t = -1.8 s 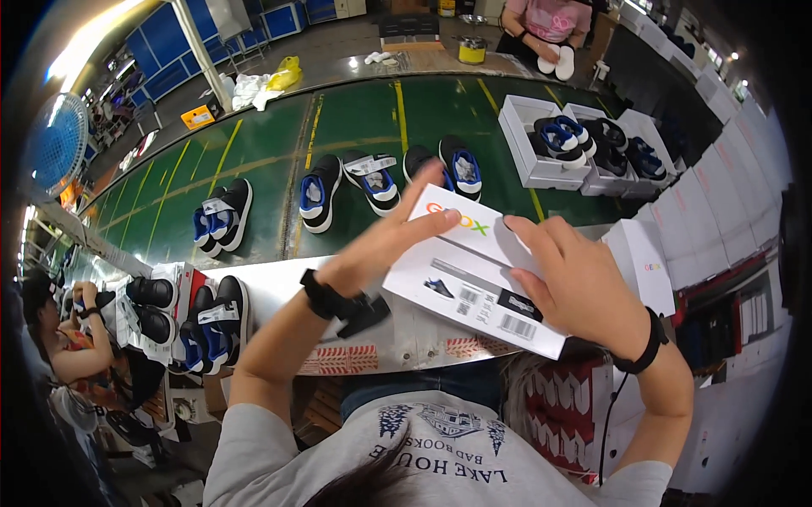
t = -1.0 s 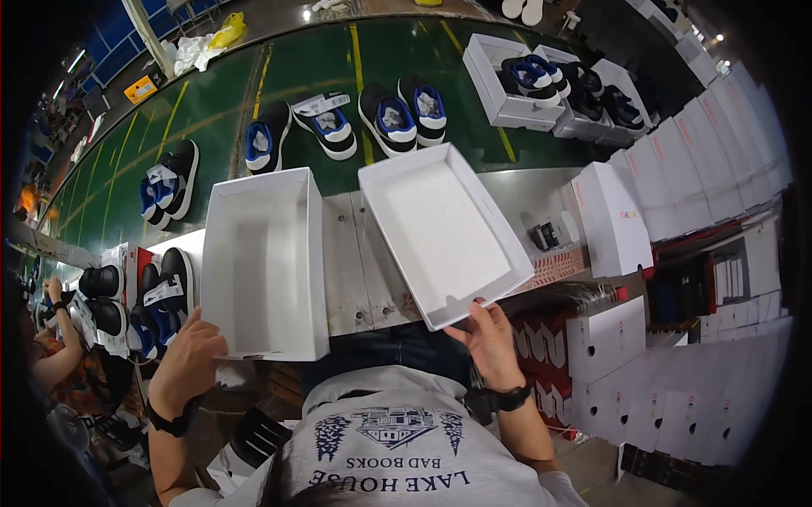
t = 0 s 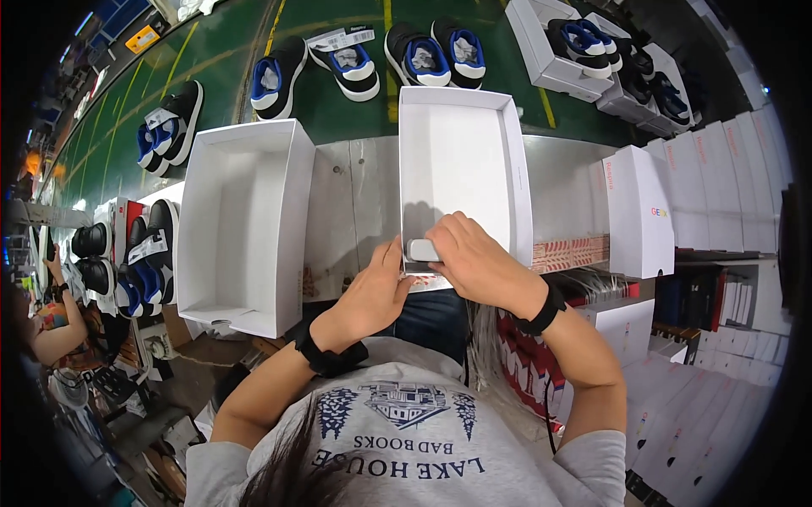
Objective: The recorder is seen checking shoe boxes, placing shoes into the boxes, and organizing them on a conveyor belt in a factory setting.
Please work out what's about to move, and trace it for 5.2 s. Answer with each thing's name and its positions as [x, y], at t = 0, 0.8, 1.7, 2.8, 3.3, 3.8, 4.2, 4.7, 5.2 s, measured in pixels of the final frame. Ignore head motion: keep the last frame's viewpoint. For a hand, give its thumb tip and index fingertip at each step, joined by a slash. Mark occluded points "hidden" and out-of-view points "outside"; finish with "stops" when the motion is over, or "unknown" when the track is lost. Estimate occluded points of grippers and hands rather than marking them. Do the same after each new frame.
white shoe box base: [244, 228] [245, 218] [457, 210] [459, 17] [475, 28] stops
white shoe box lid: [463, 177] [457, 181] [522, 226] [477, 83] [486, 76] stops
gray self-inking stamp: [422, 251] [566, 202] [563, 203] hidden hidden hidden hidden hidden hidden
pair of black and blue sneakers: [435, 55] [435, 55] [449, 47] [472, 33] [501, 30] stops
left hand: [410, 280]/[400, 236] [188, 231]/[186, 220] [466, 85]/[456, 61] [511, 46]/[497, 32] [251, 114]/[252, 90] [201, 229]/[203, 216] [401, 238]/[423, 222] [505, 239]/[528, 195] [483, 243]/[511, 191]
right hand: [439, 264]/[438, 245] [573, 208]/[589, 196] [449, 321]/[450, 315] [478, 103]/[485, 78] [425, 190]/[419, 170] [530, 267]/[530, 277] [465, 381]/[458, 383] [473, 359]/[466, 360] [449, 308]/[454, 306]

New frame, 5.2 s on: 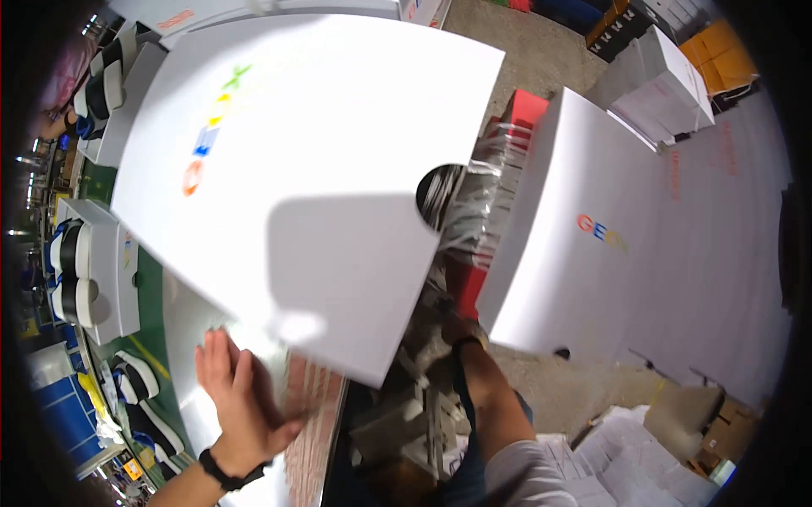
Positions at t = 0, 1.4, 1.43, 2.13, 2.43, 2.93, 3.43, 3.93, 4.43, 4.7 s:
gray self-inking stamp: hidden [406, 380] [412, 391] outside outside outside outside [228, 437] hidden hidden
pair of black and blue sneakers: [143, 406] [143, 406] [143, 406] [143, 406] [143, 406] [143, 406] [143, 406] [143, 406] [146, 392] [166, 480]
white barcode label: [117, 393] [117, 393] [117, 393] [117, 393] [117, 393] [117, 393] [117, 393] [117, 393] [127, 373] [136, 464]
white barcode label: outside outside outside outside outside outside outside outside [181, 501] outside
left hand: [306, 421]/[243, 350] [327, 415]/[271, 357] [331, 412]/[275, 352] outside outside outside outside outside [214, 485]/[207, 481] outside/[192, 506]
right hand: [449, 317]/[451, 306] [412, 386]/[407, 360] [421, 401]/[411, 374] outside outside outside outside/[202, 494] [209, 405]/[144, 402] [188, 407]/[166, 383] [181, 496]/[160, 469]

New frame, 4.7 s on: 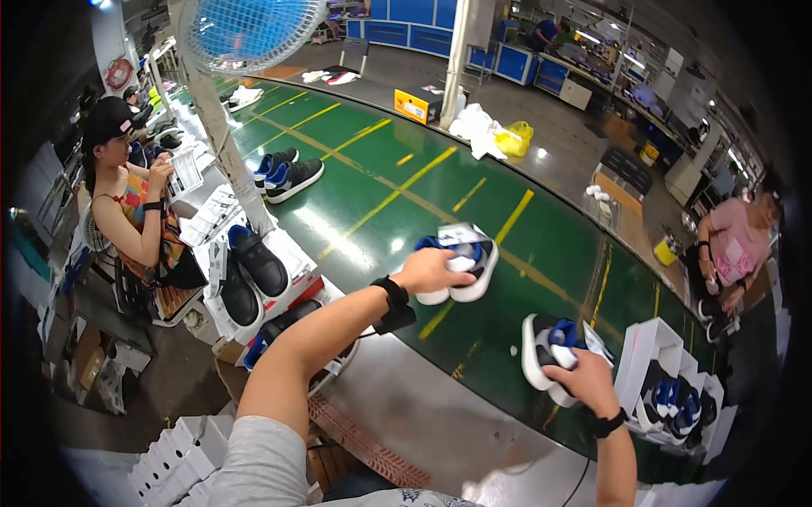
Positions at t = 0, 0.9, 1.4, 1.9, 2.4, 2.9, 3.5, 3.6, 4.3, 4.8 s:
pair of black and blue sneakers: [558, 355] [453, 255] stops
pair of black and blue sneakers: [457, 264] [386, 219] stops
white shoe box base: hidden hidden hidden hidden hidden [505, 395] [520, 425] [522, 414] [539, 392] [536, 391]
white shoe box lid: hidden hidden hidden hidden hidden [508, 381] [526, 416] [530, 398] [550, 349] [551, 349]
white barcode label: [594, 342] [460, 238] [460, 238] [460, 238] [460, 238] [460, 238] [455, 247] [457, 245] [546, 383] [533, 399]
white barcode label: [463, 236] hidden hidden hidden hidden [390, 210] stops
left hand: [475, 283]/[456, 265] [197, 340]/[197, 313] unknown
right hand: [547, 373]/[570, 359] [448, 361]/[459, 345] [472, 356]/[488, 356] unknown

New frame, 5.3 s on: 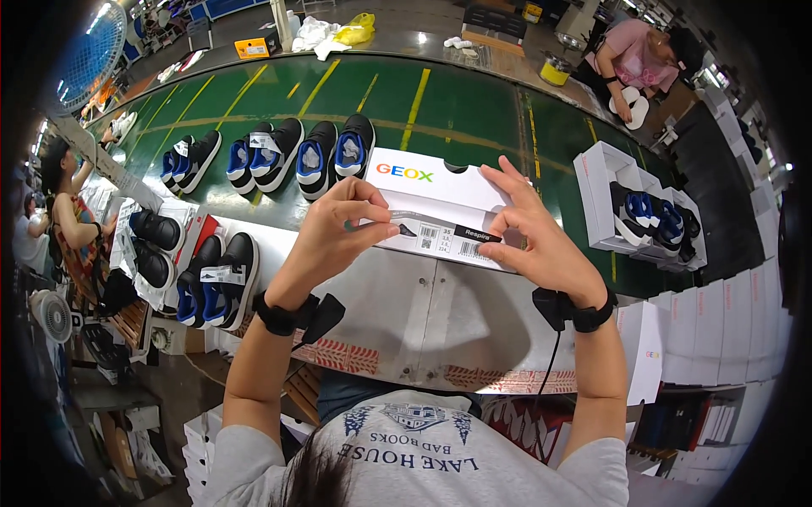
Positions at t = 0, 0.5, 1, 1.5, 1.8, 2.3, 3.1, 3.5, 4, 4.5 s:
gray self-inking stamp: [598, 348] [598, 348] [598, 348] [598, 348] [598, 348] [598, 348] [491, 332] [507, 316] [585, 338] [580, 342]
white shoe box base: [438, 222] [443, 221] [447, 230] [489, 268] [475, 220] [463, 180] [463, 180] [456, 178] [480, 176] [524, 243]
white shoe box lid: [438, 177] [446, 179] [450, 184] [517, 169] [571, 242] [525, 289] [525, 285] [520, 287] [520, 287] [498, 331]
white barcode label: [438, 238] [427, 230] [452, 242] [486, 305] [469, 277] [448, 215] [448, 215] [445, 216] [474, 211] hidden
left hand: [392, 234]/[387, 225] [478, 284]/[498, 243] [347, 200]/[333, 157] [446, 270]/[434, 194] [432, 257]/[423, 241] [447, 266]/[454, 242] [477, 315]/[481, 280] [428, 210]/[437, 181] [446, 194]/[451, 177] [466, 324]/[478, 320]
right hand: [484, 254]/[506, 246] [517, 183]/[492, 162] [485, 223]/[491, 176] [546, 226]/[575, 182] [584, 295]/[600, 289] [544, 364]/[543, 367] [499, 349]/[500, 329] [525, 337]/[529, 319] [579, 351]/[596, 342] [544, 339]/[535, 333]

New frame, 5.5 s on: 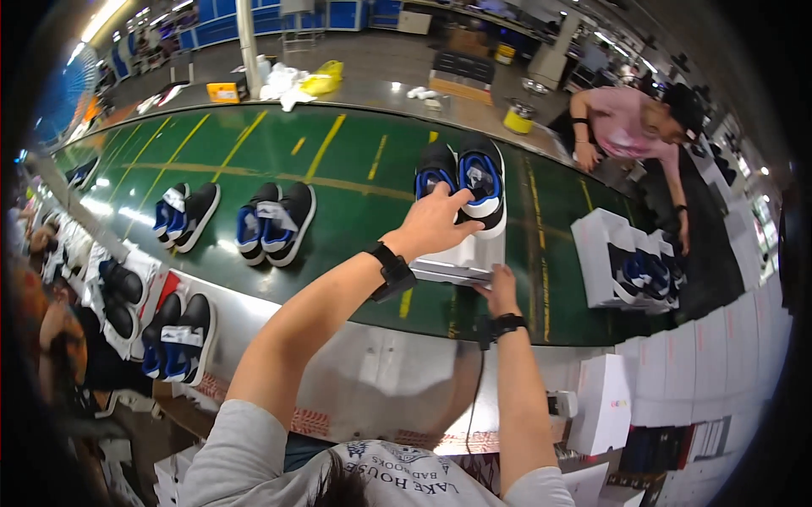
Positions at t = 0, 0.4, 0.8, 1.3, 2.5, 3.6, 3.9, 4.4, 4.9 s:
pair of black and blue sneakers: [459, 184] [479, 232] hidden hidden [437, 231] stops
white shoe box base: [459, 243] [423, 221] stops
white shoe box lid: [454, 274] [421, 281] stops
white GEOX shoe box with lid: hidden hidden hidden hidden [340, 319] [371, 356] [394, 339] [395, 351] [390, 372]
white barcode label: [275, 213] hidden hidden hidden hidden [274, 208] [331, 410] [392, 422] [403, 415]
left hand: [485, 230]/[474, 202] [503, 248]/[497, 226] [107, 401]/[96, 393] unknown
right hand: [500, 265]/[497, 261] [475, 311]/[471, 306] [449, 318]/[459, 311] [418, 296]/[438, 292] [466, 358]/[469, 328] [432, 407]/[443, 364] [461, 370]/[472, 320] [438, 397]/[462, 390] [421, 396]/[438, 385]

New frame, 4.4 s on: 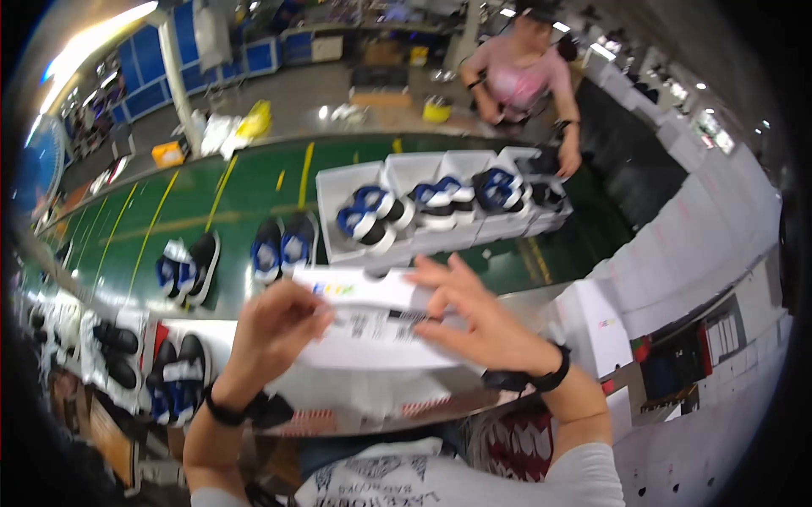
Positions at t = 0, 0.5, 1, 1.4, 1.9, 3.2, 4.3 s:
white GEOX shoe box with lid: [374, 317] [372, 321] [365, 319] [365, 318] [361, 302] [341, 321] [349, 312]
white barcode label: [378, 324] [368, 334] [350, 346] [343, 350] [329, 358] [337, 350] [333, 343]
left hand: [327, 318]/[321, 310] [310, 335]/[309, 325] [288, 357]/[292, 342] [280, 363]/[285, 346] [269, 358]/[268, 345] [276, 353]/[272, 338] [275, 347]/[275, 337]
right hand: [422, 334]/[440, 322] [408, 338]/[419, 328] [394, 346]/[413, 335] [390, 351]/[408, 338] [370, 354]/[387, 348] [384, 353]/[407, 338] [383, 347]/[403, 328]

